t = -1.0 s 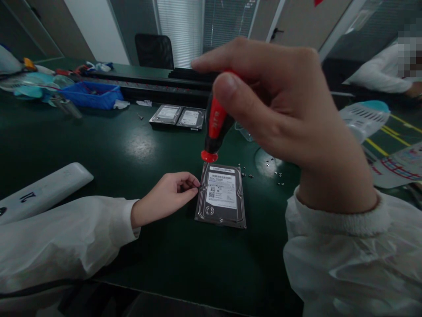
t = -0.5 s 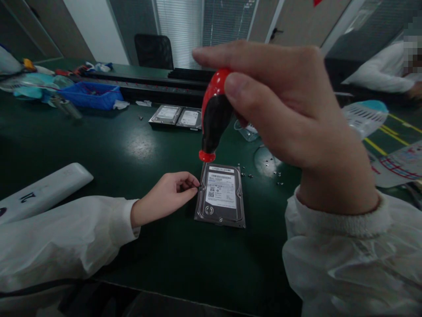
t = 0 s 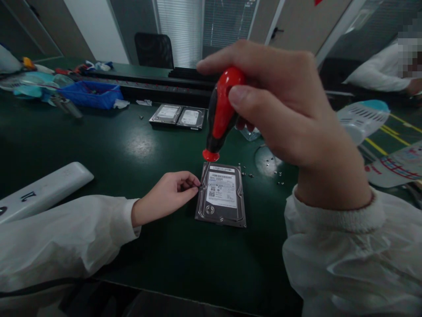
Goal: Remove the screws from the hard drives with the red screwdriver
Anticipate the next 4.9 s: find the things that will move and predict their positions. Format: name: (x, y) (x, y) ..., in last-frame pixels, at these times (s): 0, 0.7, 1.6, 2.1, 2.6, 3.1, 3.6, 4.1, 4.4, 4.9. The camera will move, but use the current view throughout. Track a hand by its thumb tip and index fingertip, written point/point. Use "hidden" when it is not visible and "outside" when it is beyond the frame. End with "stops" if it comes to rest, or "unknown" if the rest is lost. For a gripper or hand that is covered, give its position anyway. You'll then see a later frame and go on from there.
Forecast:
red and black screwdriver: (218, 126) (212, 124) (219, 125) (216, 123) (221, 124) (221, 133) (222, 127) (221, 137) (222, 131) (227, 126)
right hand: (225, 87)/(197, 80) (222, 84)/(190, 52) (211, 106)/(197, 87) (216, 103)/(196, 92) (224, 103)/(198, 95) (226, 83)/(203, 97) (226, 103)/(199, 94) (208, 104)/(208, 103) (211, 109)/(207, 102) (212, 101)/(232, 114)

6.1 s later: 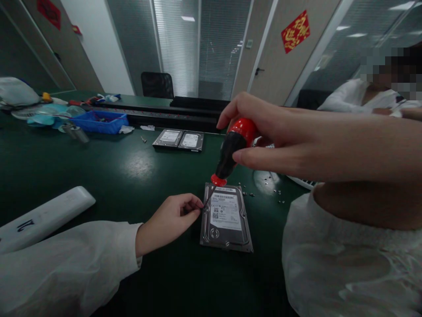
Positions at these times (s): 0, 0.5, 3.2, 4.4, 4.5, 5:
red and black screwdriver: (228, 157) (226, 159) (227, 152) (208, 145) (207, 146) (212, 139)
right hand: (224, 156)/(220, 145) (223, 149)/(223, 144) (230, 147)/(222, 137) (198, 151)/(196, 132) (201, 153)/(189, 131) (188, 136)/(198, 142)

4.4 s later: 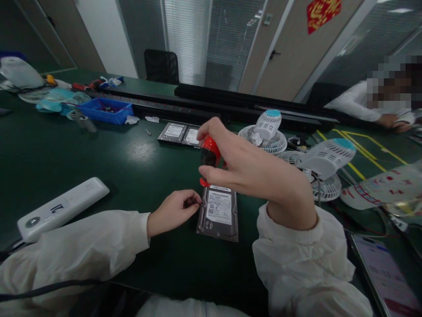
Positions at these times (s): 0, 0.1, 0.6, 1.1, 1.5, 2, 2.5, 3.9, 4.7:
red and black screwdriver: (208, 161) (208, 163) (211, 159) (213, 154) (212, 162) (219, 158) (217, 156) stops
right hand: (200, 166)/(199, 149) (202, 169)/(193, 149) (192, 159)/(200, 158) (199, 152)/(203, 150) (207, 148)/(203, 150) (202, 155)/(204, 153) (201, 154)/(205, 153) (208, 154)/(208, 156) (204, 156)/(204, 148)

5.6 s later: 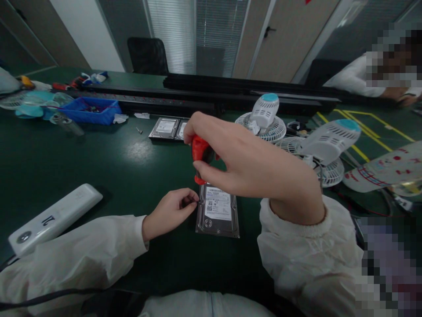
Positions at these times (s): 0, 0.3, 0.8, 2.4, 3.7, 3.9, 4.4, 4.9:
red and black screwdriver: (200, 155) (201, 155) (202, 155) (203, 155) (207, 160) (204, 163) (210, 162) (208, 161)
right hand: (193, 159)/(187, 147) (184, 158)/(186, 144) (195, 146)/(186, 142) (187, 155)/(187, 150) (179, 170)/(185, 139) (194, 168)/(177, 152) (187, 166)/(188, 152) (186, 167)/(192, 144)

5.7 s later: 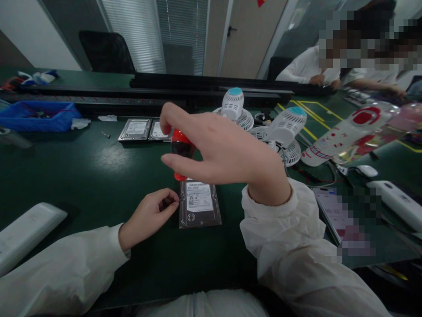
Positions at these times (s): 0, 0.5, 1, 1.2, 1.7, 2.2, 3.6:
red and black screwdriver: (182, 150) (181, 155) (181, 152) (180, 148) (177, 152) (174, 150) (207, 131)
right hand: (162, 153)/(166, 137) (169, 162)/(157, 141) (165, 155)/(161, 138) (166, 142)/(164, 135) (172, 144)/(166, 141) (162, 152)/(158, 140) (190, 129)/(188, 108)

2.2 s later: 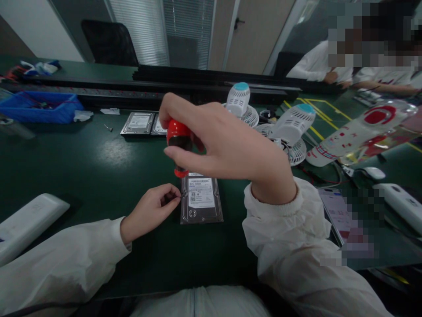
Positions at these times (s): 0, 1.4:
red and black screwdriver: (179, 144) (217, 123)
right hand: (166, 146)/(163, 133) (201, 119)/(197, 98)

